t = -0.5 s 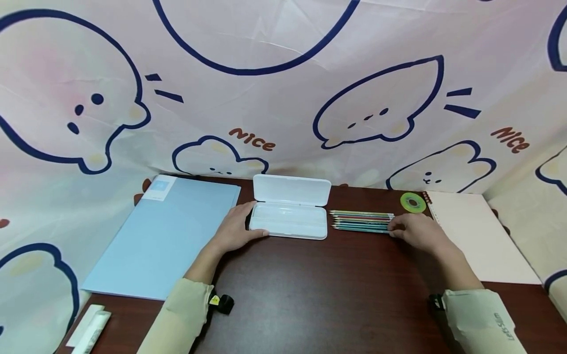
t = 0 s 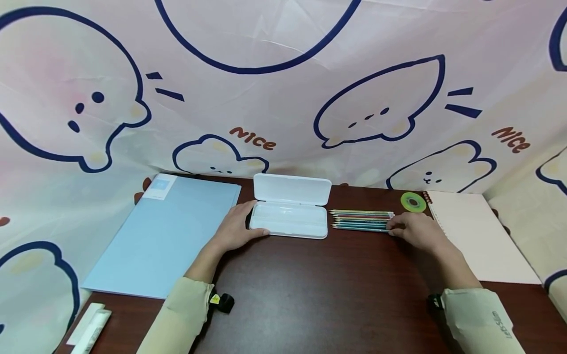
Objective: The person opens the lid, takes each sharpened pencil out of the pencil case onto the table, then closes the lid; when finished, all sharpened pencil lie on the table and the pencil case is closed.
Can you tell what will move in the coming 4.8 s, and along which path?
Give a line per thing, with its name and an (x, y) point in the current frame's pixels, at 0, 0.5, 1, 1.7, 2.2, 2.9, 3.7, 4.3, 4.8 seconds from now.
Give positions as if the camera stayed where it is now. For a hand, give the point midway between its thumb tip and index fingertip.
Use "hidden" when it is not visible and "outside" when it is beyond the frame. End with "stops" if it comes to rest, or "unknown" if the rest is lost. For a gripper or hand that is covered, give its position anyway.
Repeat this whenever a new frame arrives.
right hand: (383, 231) (386, 231) (396, 231) (396, 232) (393, 227) (357, 187) (315, 181) (310, 209) unknown

